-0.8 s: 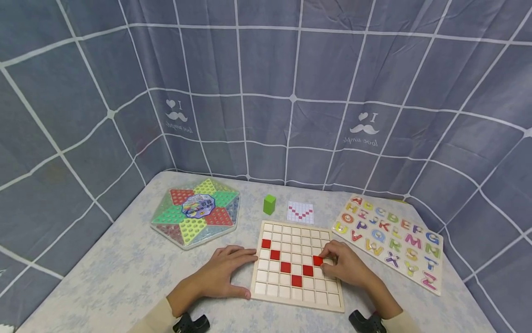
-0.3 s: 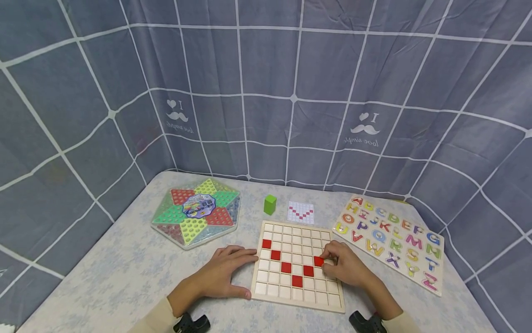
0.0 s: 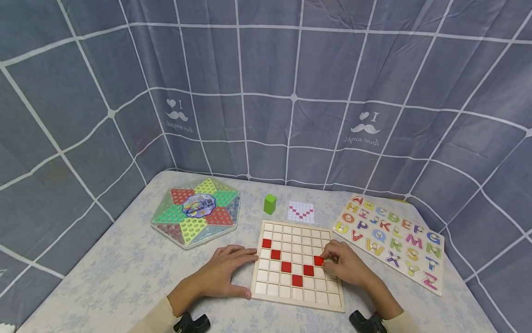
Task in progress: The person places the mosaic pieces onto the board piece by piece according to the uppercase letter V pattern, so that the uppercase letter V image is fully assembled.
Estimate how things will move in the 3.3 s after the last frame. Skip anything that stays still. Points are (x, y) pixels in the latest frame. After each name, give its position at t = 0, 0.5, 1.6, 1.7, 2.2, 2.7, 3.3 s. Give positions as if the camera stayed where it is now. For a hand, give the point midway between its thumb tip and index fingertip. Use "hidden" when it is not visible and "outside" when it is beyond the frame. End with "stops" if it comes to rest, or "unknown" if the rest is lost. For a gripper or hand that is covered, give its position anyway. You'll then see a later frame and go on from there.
red square mosaic tile: hidden hidden (382, 316) (382, 316) (382, 316) (378, 311) (338, 253)
right hand: (321, 265) (320, 265) (375, 311) (379, 315) (383, 317) (376, 314) (337, 256)

